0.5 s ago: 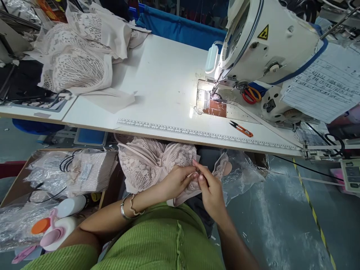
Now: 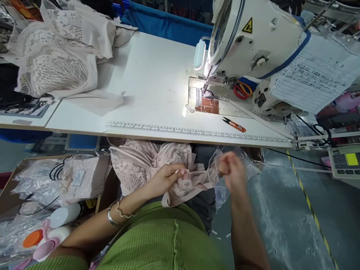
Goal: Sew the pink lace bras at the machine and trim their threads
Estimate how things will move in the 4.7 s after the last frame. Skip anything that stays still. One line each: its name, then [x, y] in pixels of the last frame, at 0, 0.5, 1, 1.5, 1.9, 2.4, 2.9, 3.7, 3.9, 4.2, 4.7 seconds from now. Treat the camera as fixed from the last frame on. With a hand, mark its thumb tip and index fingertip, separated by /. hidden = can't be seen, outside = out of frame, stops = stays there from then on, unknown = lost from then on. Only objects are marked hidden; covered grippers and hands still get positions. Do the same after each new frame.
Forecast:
wooden-handled seam ripper: [220, 175] [207, 174] [209, 174] [209, 174] [209, 174] [208, 174] hidden hidden hidden hidden hidden
left hand: [188, 169]/[184, 181] [199, 171]/[195, 178] [196, 167]/[196, 174] [196, 167]/[196, 174] [196, 167]/[196, 174] [196, 168]/[196, 174] [202, 176]/[197, 184] [197, 168]/[195, 176] [198, 173]/[195, 180] [199, 174]/[191, 181] [195, 168]/[196, 175]
right hand: [227, 156]/[223, 167] [199, 166]/[197, 172] [207, 172]/[194, 160] [206, 172]/[193, 159] [207, 173]/[193, 160] [204, 173]/[193, 160] [209, 165]/[209, 178] [206, 166]/[202, 175] [211, 166]/[207, 179] [226, 162]/[225, 173] [211, 167]/[208, 175]

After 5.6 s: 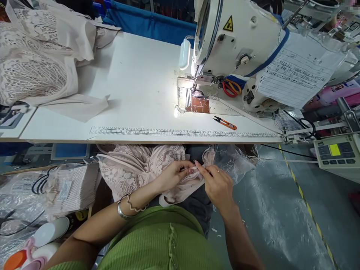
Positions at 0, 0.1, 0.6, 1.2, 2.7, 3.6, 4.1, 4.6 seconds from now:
wooden-handled seam ripper: [210, 173] [210, 172] [220, 172] [233, 171] [211, 176] stops
left hand: [195, 169]/[197, 172] [196, 169]/[196, 173] [198, 171]/[199, 174] [197, 169]/[187, 178] [197, 170]/[198, 175] [198, 169]/[200, 173] [198, 172]/[199, 178] [197, 169]/[196, 177]
right hand: [208, 171]/[192, 162] [208, 171]/[192, 162] [204, 173]/[192, 161] [240, 154]/[238, 166] [203, 166]/[202, 170] [208, 170]/[193, 161] [202, 169]/[194, 161] [200, 167]/[199, 169]

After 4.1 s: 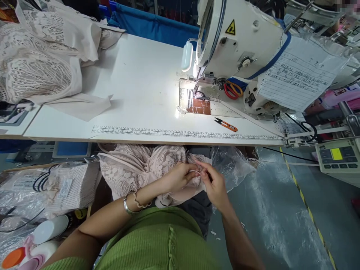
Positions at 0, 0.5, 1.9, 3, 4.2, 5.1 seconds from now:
wooden-handled seam ripper: [210, 174] [211, 176] [268, 182] [220, 176] [230, 178] hidden
left hand: [198, 173]/[198, 179] [197, 171]/[196, 178] [195, 172]/[195, 180] [210, 175]/[206, 180] [207, 184]/[199, 187] [208, 184]/[203, 186]
right hand: [202, 170]/[194, 162] [200, 169]/[198, 171] [234, 162]/[234, 163] [215, 173]/[202, 163] [244, 164]/[235, 175] [213, 169]/[212, 176]

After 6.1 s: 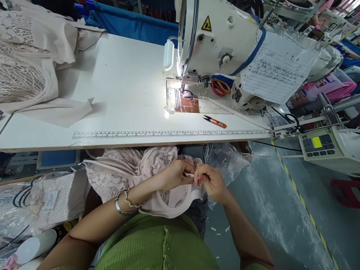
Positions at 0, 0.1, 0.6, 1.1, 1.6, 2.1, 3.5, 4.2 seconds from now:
left hand: [199, 182]/[197, 183] [198, 178]/[196, 181] [194, 175]/[196, 174] [198, 169]/[200, 170] [200, 171]/[201, 173] [211, 178]/[209, 187] [195, 170]/[199, 173] [198, 166]/[198, 172]
right hand: [198, 172]/[199, 181] [196, 172]/[196, 182] [218, 161]/[215, 158] [210, 171]/[194, 164] [206, 171]/[195, 161] [223, 165]/[224, 184] [226, 154]/[223, 156] [212, 167]/[195, 157]

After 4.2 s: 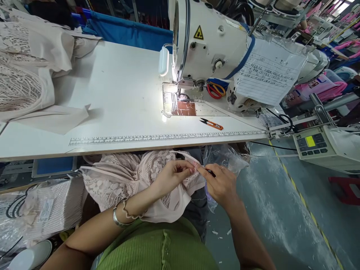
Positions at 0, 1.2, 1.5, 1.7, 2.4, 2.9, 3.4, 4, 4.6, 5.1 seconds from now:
wooden-handled seam ripper: [211, 173] hidden hidden hidden hidden [216, 174] [215, 173] [225, 174] [236, 174] hidden
left hand: [196, 168]/[196, 174] [204, 178]/[197, 189] [199, 175]/[189, 185] [200, 174]/[193, 185] [199, 171]/[193, 181] [202, 167]/[199, 174] [200, 167]/[199, 173] [203, 170]/[202, 174] [204, 176]/[192, 187] [203, 170]/[199, 178]
right hand: [210, 170]/[193, 160] [219, 165]/[217, 180] [226, 161]/[218, 163] [201, 166]/[198, 173] [229, 158]/[225, 159] [214, 171]/[198, 159] [214, 170]/[199, 160] [210, 172]/[197, 159] [253, 155]/[252, 173] [213, 164]/[209, 173]

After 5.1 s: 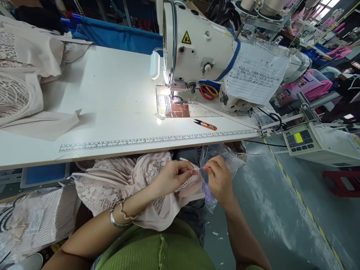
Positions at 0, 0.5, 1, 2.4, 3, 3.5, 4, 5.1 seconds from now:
wooden-handled seam ripper: hidden hidden hidden hidden [232, 168] hidden hidden [214, 166]
left hand: [197, 170]/[194, 179] [192, 175]/[192, 185] [200, 166]/[191, 172] [195, 166]/[196, 166] [196, 167]/[192, 178] [192, 164]/[194, 172] [189, 163]/[191, 171] [199, 162]/[199, 167]
right hand: [207, 164]/[203, 173] [219, 154]/[218, 158] [209, 166]/[198, 159] [199, 169]/[188, 154] [241, 148]/[242, 167] [205, 159]/[200, 167] [217, 149]/[215, 154] [210, 164]/[197, 154]

